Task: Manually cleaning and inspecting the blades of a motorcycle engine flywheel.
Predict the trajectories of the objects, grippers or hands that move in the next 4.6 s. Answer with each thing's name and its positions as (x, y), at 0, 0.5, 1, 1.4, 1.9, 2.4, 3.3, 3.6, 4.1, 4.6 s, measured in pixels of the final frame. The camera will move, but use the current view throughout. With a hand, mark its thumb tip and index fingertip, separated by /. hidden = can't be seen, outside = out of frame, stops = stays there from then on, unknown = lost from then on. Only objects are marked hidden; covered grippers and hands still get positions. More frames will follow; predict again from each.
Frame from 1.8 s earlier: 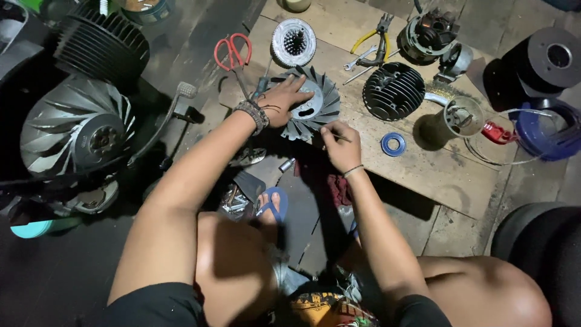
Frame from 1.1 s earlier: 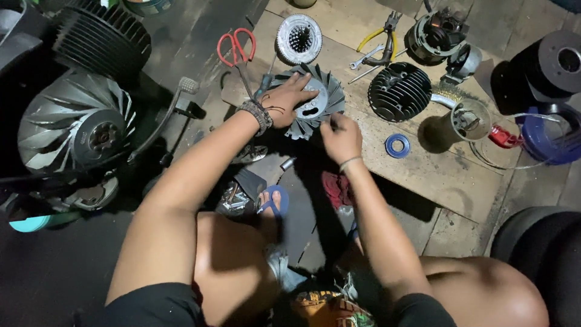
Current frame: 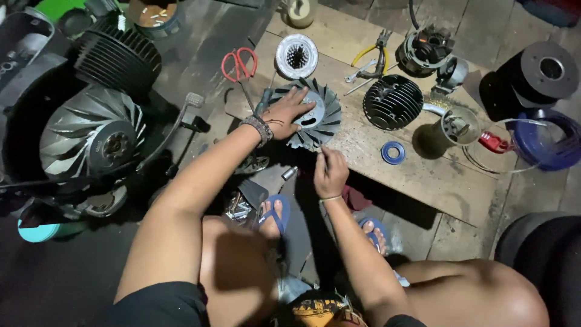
thin metal scraping tool: (324, 158) (345, 144) (348, 141) (335, 145) (329, 159) (337, 148) (322, 155) (334, 146) (343, 145) (317, 152)
right hand: (322, 154)/(321, 147) (336, 139)/(331, 140) (339, 136)/(337, 141) (333, 137)/(327, 140) (325, 150)/(324, 146) (329, 142)/(325, 142) (318, 151)/(319, 147) (328, 141)/(324, 141) (333, 138)/(328, 142) (314, 143)/(313, 144)

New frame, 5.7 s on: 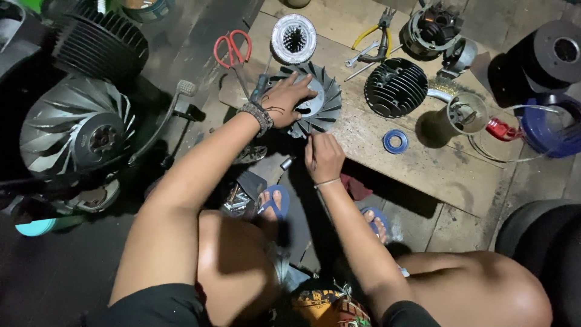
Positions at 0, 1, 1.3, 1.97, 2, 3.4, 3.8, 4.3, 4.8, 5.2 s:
thin metal scraping tool: (311, 145) (321, 141) (310, 144) (342, 135) (342, 136) (328, 136) (335, 131) (318, 141) (313, 147) (342, 115)
right hand: (312, 136)/(310, 138) (316, 134)/(314, 134) (309, 139)/(309, 133) (338, 125)/(336, 133) (337, 125)/(334, 131) (321, 129)/(317, 130) (335, 118)/(334, 127) (313, 132)/(315, 133) (311, 137)/(310, 133) (326, 114)/(324, 120)

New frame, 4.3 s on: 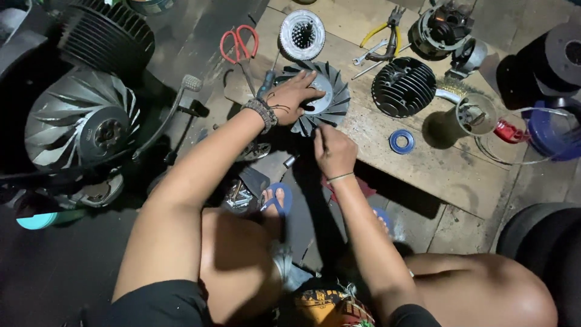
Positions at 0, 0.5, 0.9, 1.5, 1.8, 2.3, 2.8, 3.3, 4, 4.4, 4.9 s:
thin metal scraping tool: (322, 140) (317, 146) (346, 113) (334, 137) (322, 140) (347, 136) (319, 140) (314, 145) (331, 101) (347, 139) (321, 146)
right hand: (318, 130)/(319, 132) (315, 136)/(314, 131) (330, 113)/(328, 119) (326, 128)/(322, 128) (316, 131)/(318, 133) (336, 126)/(331, 133) (317, 130)/(316, 128) (312, 135)/(313, 130) (321, 101)/(328, 101) (337, 128)/(331, 132) (321, 139)/(320, 127)

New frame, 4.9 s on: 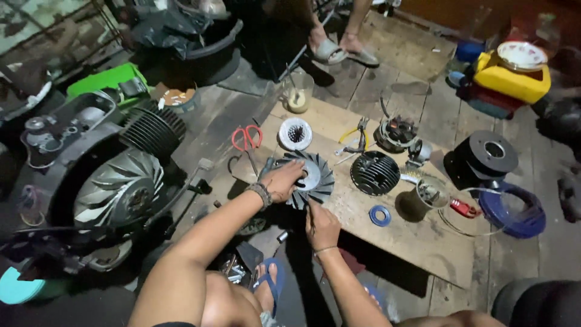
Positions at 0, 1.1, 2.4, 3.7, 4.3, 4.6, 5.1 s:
thin metal scraping tool: (310, 215) (314, 207) (332, 211) (335, 195) (317, 191) (320, 195) (325, 202)
left hand: (296, 185)/(303, 169) (292, 190)/(300, 176) (288, 197)/(290, 189) (291, 194)/(291, 184) (291, 193)/(291, 184) (290, 195)/(291, 183) (289, 201)/(291, 183)
right hand: (310, 209)/(308, 200) (313, 204)/(311, 195) (324, 203)/(320, 203) (326, 192)/(323, 192) (309, 188)/(313, 189) (320, 174)/(326, 178) (319, 197)/(316, 198)

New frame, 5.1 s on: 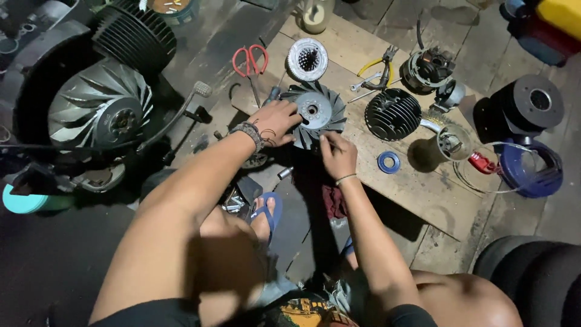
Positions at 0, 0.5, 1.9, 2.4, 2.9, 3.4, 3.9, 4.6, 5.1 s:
thin metal scraping tool: (330, 144) (315, 135) hidden (331, 142) (315, 144) (335, 124) (324, 144) (346, 133) (418, 97)
left hand: (292, 139)/(295, 120) (291, 137)/(295, 121) (293, 136)/(294, 119) (293, 138)/(295, 121) (291, 138)/(298, 119) (294, 138)/(297, 120) (294, 138)/(297, 119) (295, 134)/(300, 114) (274, 121)/(281, 94)
right hand: (324, 138)/(321, 139) (313, 130)/(317, 135) (334, 105)/(348, 105) (321, 132)/(320, 133) (315, 141)/(315, 137) (333, 118)/(333, 123) (320, 138)/(320, 135) (338, 127)/(335, 141) (394, 102)/(390, 96)

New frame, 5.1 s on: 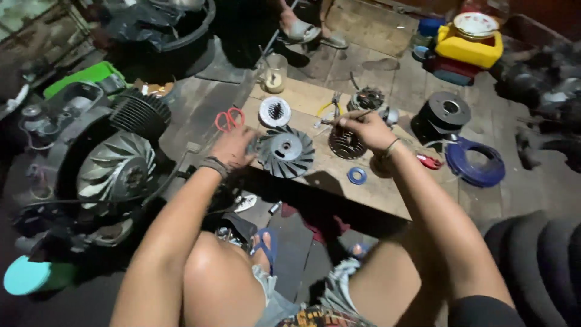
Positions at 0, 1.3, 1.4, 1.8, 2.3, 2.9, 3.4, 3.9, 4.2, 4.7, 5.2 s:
thin metal scraping tool: (356, 116) (402, 111) (371, 123) (309, 159) (303, 175) (305, 151) (304, 171) (290, 175) (293, 163) (319, 166) (294, 175)
left hand: (256, 157)/(258, 135) (267, 142)/(276, 115) (261, 150)/(267, 124) (255, 174)/(251, 162) (266, 183)/(280, 151) (275, 182)/(280, 149) (276, 180)/(281, 149) (279, 179)/(279, 150) (279, 178)/(279, 151) (273, 177)/(278, 152) (274, 176)/(279, 154)
right hand: (340, 123)/(337, 120) (386, 114)/(379, 105) (357, 131)/(351, 122) (302, 161)/(301, 158) (297, 173)/(294, 168) (301, 154)/(300, 152) (297, 167)/(294, 163) (290, 171)/(283, 166) (289, 163)/(286, 160) (309, 164)/(309, 160) (292, 171)/(287, 167)

